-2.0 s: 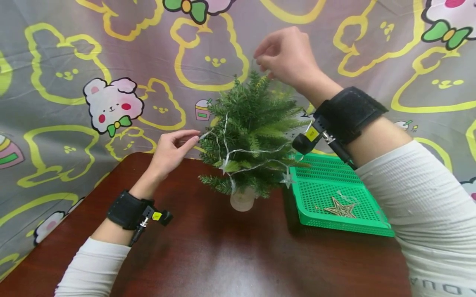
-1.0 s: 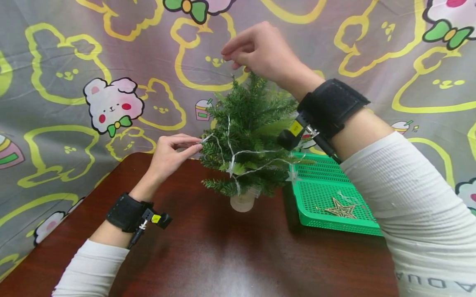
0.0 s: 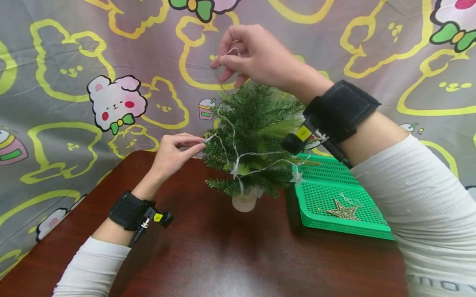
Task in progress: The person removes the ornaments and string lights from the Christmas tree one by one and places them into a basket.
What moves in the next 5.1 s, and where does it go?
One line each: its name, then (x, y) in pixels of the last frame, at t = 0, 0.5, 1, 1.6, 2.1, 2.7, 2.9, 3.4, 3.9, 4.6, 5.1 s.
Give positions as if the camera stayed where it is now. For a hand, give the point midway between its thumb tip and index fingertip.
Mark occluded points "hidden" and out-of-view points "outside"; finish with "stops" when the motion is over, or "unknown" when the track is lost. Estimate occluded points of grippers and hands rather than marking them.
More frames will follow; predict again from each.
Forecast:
star string lights: (245, 154) (248, 158) (255, 158) (256, 158) (259, 153) (261, 167) (272, 163) stops
left hand: (203, 145) (204, 144) (204, 144) (204, 143) (204, 143) (205, 142) (206, 141) (206, 138) (207, 135) (202, 130) (217, 129)
right hand: (220, 60) (227, 51) (238, 133) (276, 142) (257, 129) (260, 127) (281, 128) (306, 135) (307, 143) (316, 148) (319, 136)

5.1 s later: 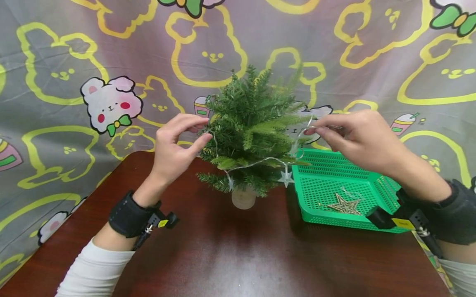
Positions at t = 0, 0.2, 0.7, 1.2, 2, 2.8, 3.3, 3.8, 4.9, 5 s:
star string lights: (266, 159) (266, 159) (267, 159) (265, 159) (263, 168) (259, 169) stops
left hand: (209, 127) (218, 131) (222, 129) (216, 125) (202, 117) (202, 114) (202, 114) (188, 103) (216, 120) (214, 118)
right hand: (313, 131) (317, 129) (327, 125) (334, 135) (331, 122) (323, 141) (306, 155) (303, 148) (305, 136) (306, 134)

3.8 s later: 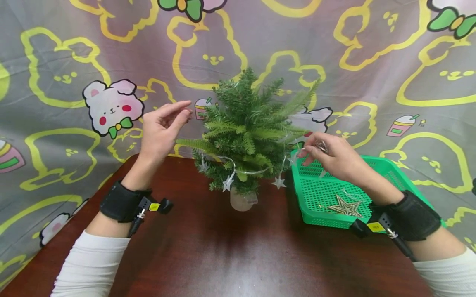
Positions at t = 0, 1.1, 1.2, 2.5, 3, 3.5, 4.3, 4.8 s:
left hand: (189, 106) (217, 122) (214, 121) (194, 108) (193, 106) (189, 101) (230, 134) (220, 127)
right hand: (303, 150) (305, 138) (305, 136) (318, 128) (315, 135) (316, 131) (317, 120) (320, 119)

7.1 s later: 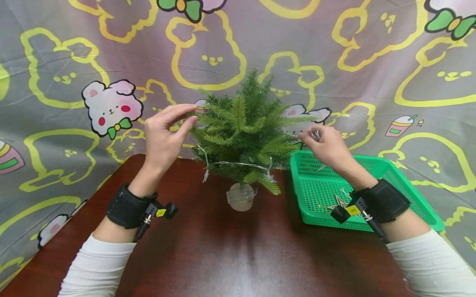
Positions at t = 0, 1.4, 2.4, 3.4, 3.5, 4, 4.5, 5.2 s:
star string lights: (253, 165) (252, 166) (254, 169) (241, 162) (239, 161) (243, 160) stops
left hand: (196, 110) (219, 137) (207, 129) (194, 121) (193, 121) stops
right hand: (300, 137) (301, 132) (304, 128) (303, 132) (302, 130) (304, 128) (304, 131) (301, 121)

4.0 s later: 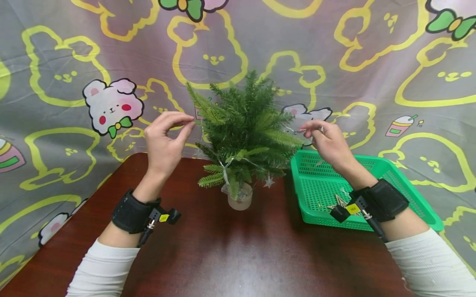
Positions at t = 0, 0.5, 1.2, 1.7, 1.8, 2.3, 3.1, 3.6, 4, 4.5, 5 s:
star string lights: (244, 159) (244, 159) (245, 159) (245, 159) (245, 159) (241, 159) (236, 160) (234, 161) stops
left hand: (193, 119) (193, 120) (193, 118) (210, 118) (212, 117) (212, 115) (199, 110) (195, 109) (193, 109) (197, 122) (210, 143)
right hand: (306, 128) (305, 131) (303, 121) (302, 123) (302, 125) (298, 127) (301, 126) (299, 130) (296, 136) stops

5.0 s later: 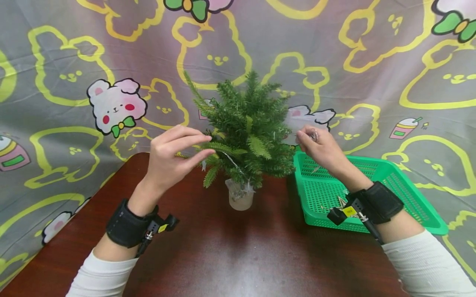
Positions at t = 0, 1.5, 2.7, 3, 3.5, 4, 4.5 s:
star string lights: (234, 163) (227, 167) (220, 165) (217, 161) (213, 152) (304, 153) (304, 151)
left hand: (213, 144) (198, 132) (192, 125) (190, 125) (191, 121) (189, 116) (213, 138)

